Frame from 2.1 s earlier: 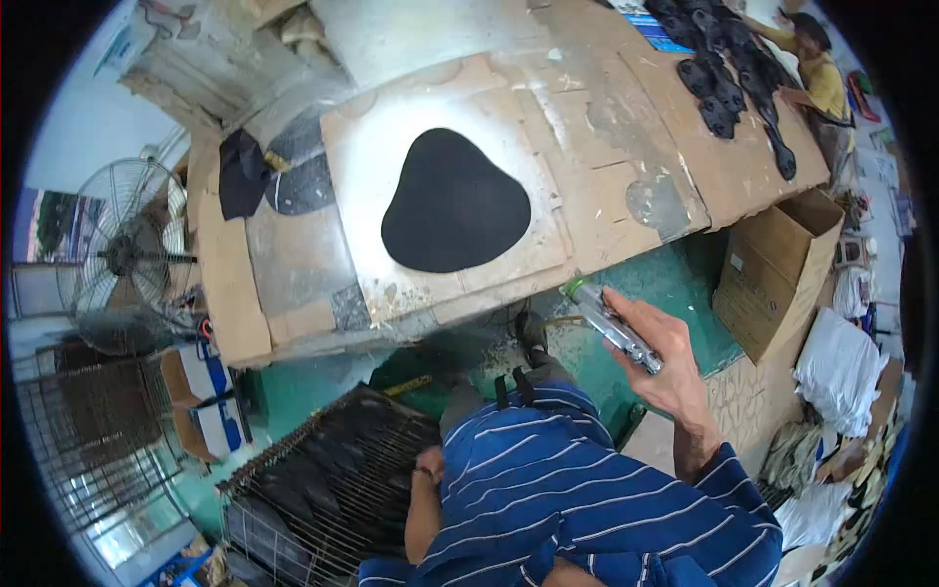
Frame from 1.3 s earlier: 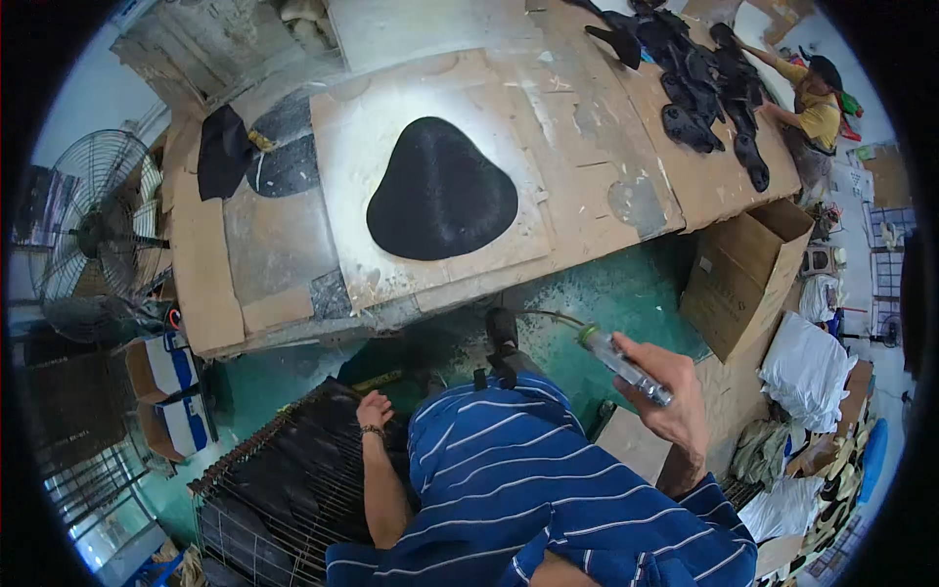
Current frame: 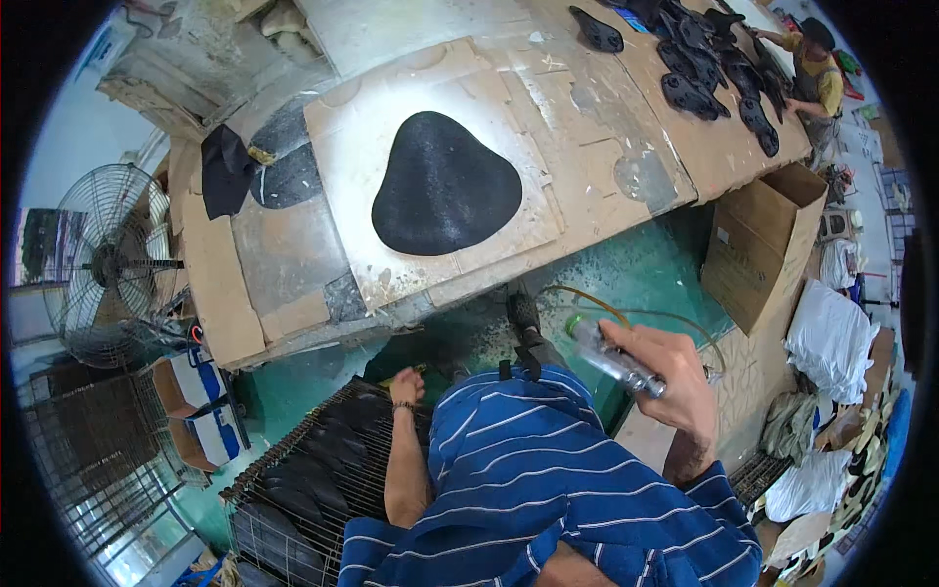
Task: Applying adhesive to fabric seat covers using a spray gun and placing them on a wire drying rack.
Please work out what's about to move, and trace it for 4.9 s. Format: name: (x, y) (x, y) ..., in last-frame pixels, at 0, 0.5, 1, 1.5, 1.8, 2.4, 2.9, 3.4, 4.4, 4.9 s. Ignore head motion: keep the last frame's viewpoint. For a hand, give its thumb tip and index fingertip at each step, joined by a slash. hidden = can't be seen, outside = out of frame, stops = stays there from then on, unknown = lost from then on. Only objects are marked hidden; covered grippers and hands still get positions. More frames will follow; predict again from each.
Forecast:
silver spray gun: (609, 354) (624, 346) (654, 307) (619, 296) (581, 310) (476, 454) (484, 450) (490, 412) (618, 276) (571, 329)
black fabric seat cover: (443, 186) (443, 186) (457, 178) (324, 377) outside outside outside hidden hidden hidden
left hand: (413, 373)/(411, 366) (399, 248)/(387, 243) (394, 217)/(396, 215) (289, 424)/(256, 379) outside outside outside outside (457, 445)/(452, 447) (404, 373)/(404, 370)
right hand: (631, 377)/(609, 322) (628, 377)/(622, 319) (652, 333)/(655, 286) (628, 305)/(605, 276) (601, 314)/(569, 294) (497, 448)/(467, 443) (500, 449)/(472, 436) (512, 414)/(482, 390) (627, 301)/(615, 252) (584, 354)/(572, 310)

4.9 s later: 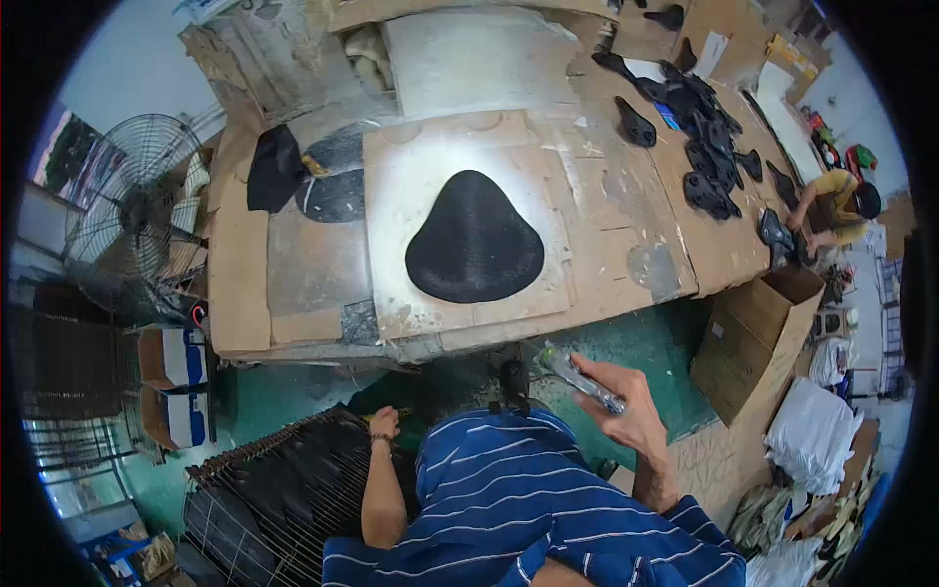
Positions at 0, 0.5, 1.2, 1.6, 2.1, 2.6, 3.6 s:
silver spray gun: (575, 377) (611, 345) (625, 387) (631, 393) (632, 407) (643, 386) (586, 238)
left hand: (396, 409)/(396, 406) (419, 445)/(419, 449) (430, 402)/(430, 397) (420, 383)/(416, 376) (430, 292)/(417, 283) (424, 290)/(405, 278) (428, 354)/(418, 342)
right hand: (582, 402)/(578, 362) (610, 366)/(615, 328) (621, 403)/(624, 365) (625, 412)/(631, 375) (626, 423)/(636, 383) (639, 402)/(648, 366) (548, 256)/(553, 256)

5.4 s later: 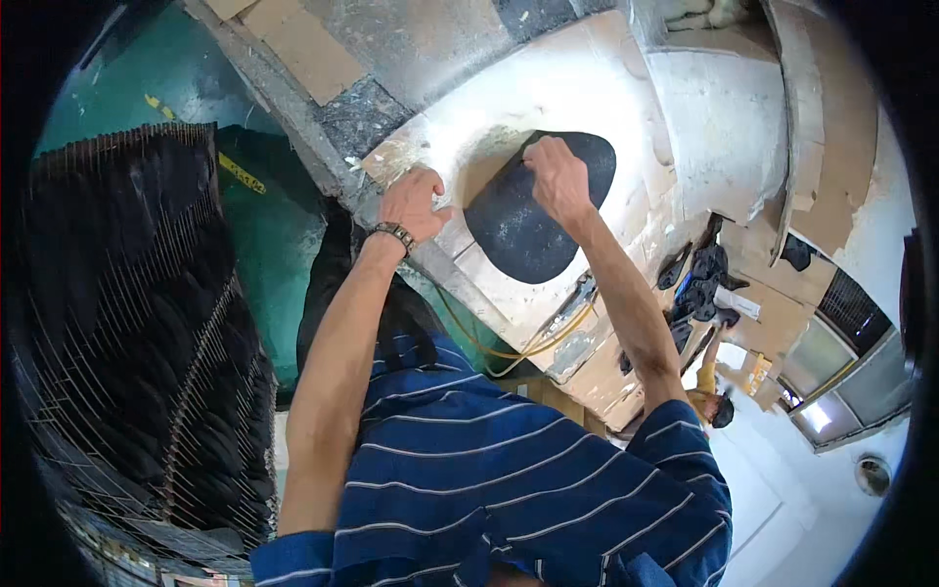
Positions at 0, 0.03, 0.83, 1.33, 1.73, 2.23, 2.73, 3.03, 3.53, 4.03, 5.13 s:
black fabric seat cover: (537, 210) (539, 208) (553, 189) (562, 179) (590, 198) (544, 351) outside outside (263, 577) (257, 568) (251, 545)
wire drying rack: (147, 345) (147, 345) (147, 345) (147, 345) (147, 345) (147, 345) (147, 345) (147, 345) (147, 345) (147, 345) (122, 445)
left hand: (446, 207)/(435, 190) (446, 207)/(434, 190) (540, 199)/(538, 191) (561, 186)/(570, 174) (589, 229)/(604, 210) (513, 551)/(523, 527) outside outside outside/(275, 583) (273, 581)/(263, 576) (249, 580)/(245, 583)
right hand: (530, 160)/(528, 156) (532, 159)/(531, 155) (467, 289)/(472, 267) (463, 269)/(478, 242) (478, 253)/(504, 225) (485, 249)/(507, 219) (507, 245)/(519, 212) (417, 292)/(409, 253) (384, 282)/(372, 255) (301, 323)/(286, 298) (304, 331)/(292, 308)

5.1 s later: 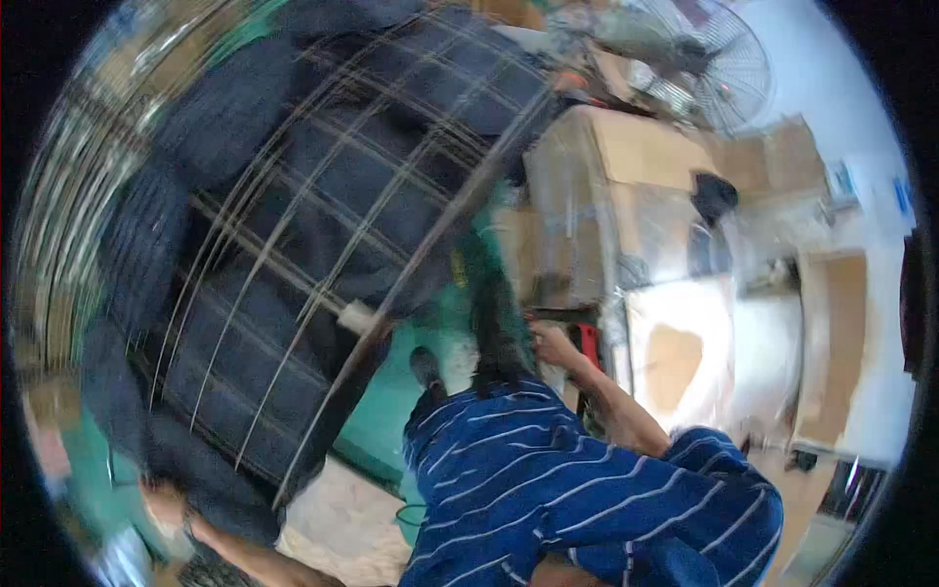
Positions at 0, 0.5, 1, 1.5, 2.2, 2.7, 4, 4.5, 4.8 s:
wire drying rack: (271, 249) (356, 156) (426, 66) (412, 60) (382, 28) (276, 309) stops
left hand: (155, 497)/(143, 493) (329, 244)/(289, 230) (456, 164)/(403, 156) (433, 138)/(381, 138) (420, 111)/(376, 121) outside (435, 25)/(414, 24) (432, 24)/(411, 22) (429, 22)/(406, 19)
right hand: (523, 345)/(520, 329) (545, 222)/(541, 220) (553, 57)/(533, 57) (522, 32)/(497, 35) (484, 32)/(462, 31) (525, 22)/(523, 24) (498, 72)/(498, 72) (490, 71)/(490, 71) (492, 69)/(491, 69)

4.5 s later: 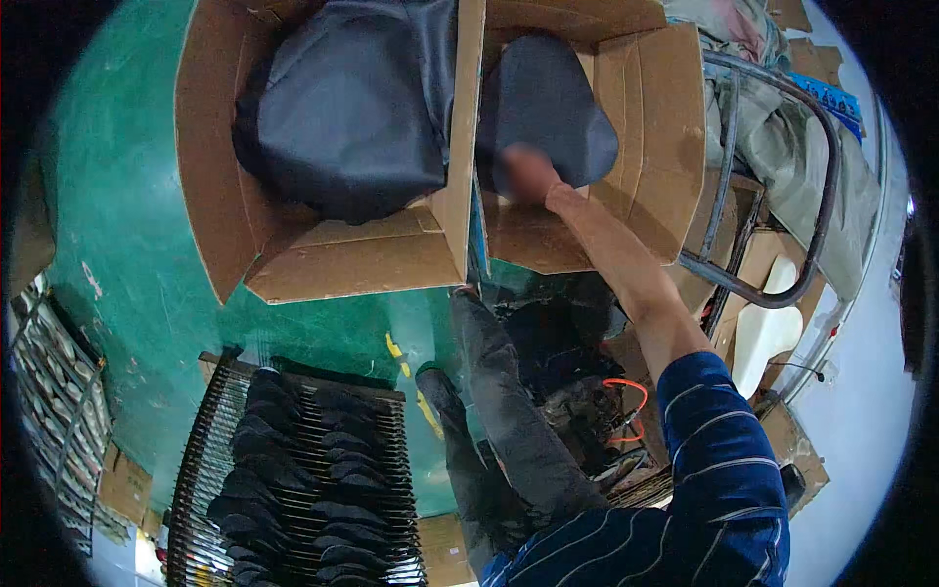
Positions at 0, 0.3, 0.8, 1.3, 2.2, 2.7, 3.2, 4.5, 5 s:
silver spray gun: hidden hidden hidden hidden hidden hidden outside (562, 553) (559, 551)
stack of black fabric seat covers: (546, 116) (537, 117) (602, 365) outside outside outside outside (569, 548) (565, 549)
left hand: (336, 550)/(291, 550) (333, 562)/(290, 565) outside outside outside outside outside (553, 540)/(554, 528) (509, 536)/(508, 527)
right hand: (509, 168)/(511, 160) (515, 161)/(516, 150) (691, 274)/(674, 239) outside outside outside outside (548, 549)/(553, 550) (548, 549)/(548, 548)

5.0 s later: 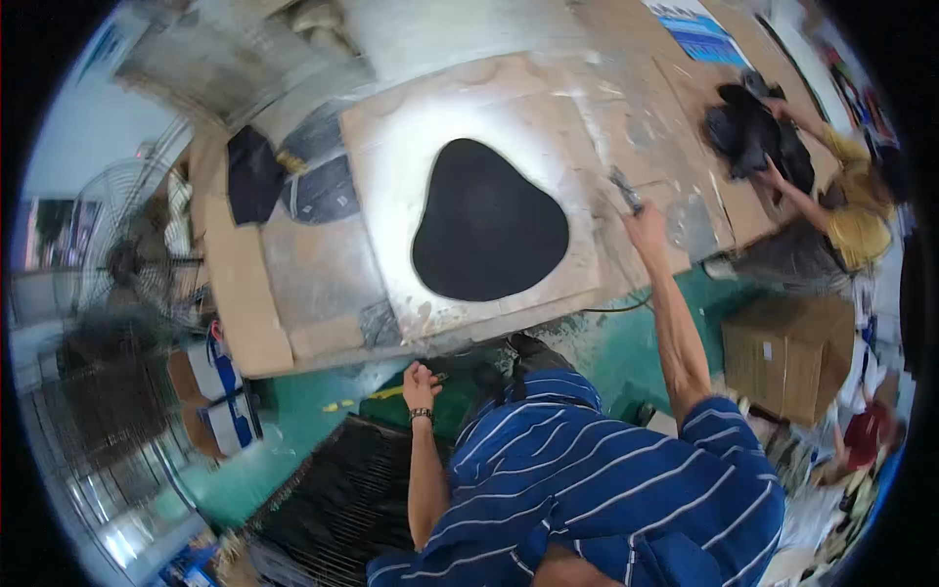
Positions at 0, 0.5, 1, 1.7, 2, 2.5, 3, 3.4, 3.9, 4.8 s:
silver spray gun: (627, 192) (635, 319) (598, 447) (644, 457) (655, 426) (630, 441) (715, 442) (743, 426) (742, 432) (642, 483)
wire drying rack: (337, 506) (337, 506) (383, 586) (345, 531) (382, 491) stops
left hand: (421, 366)/(420, 360) (337, 473)/(326, 479) (295, 551)/(287, 564) (413, 462)/(397, 457) (461, 446)/(461, 449) (444, 427)/(442, 421) (452, 415)/(449, 408) (461, 412)/(455, 406) (465, 401)/(461, 394) (460, 421)/(457, 417)
right hand: (636, 216)/(645, 213) (643, 330)/(647, 312) (605, 433)/(603, 409) (651, 469)/(653, 421) (655, 444)/(661, 392) (633, 463)/(637, 399) (695, 459)/(720, 421) (723, 444)/(749, 408) (722, 451)/(750, 415) (644, 492)/(650, 447)

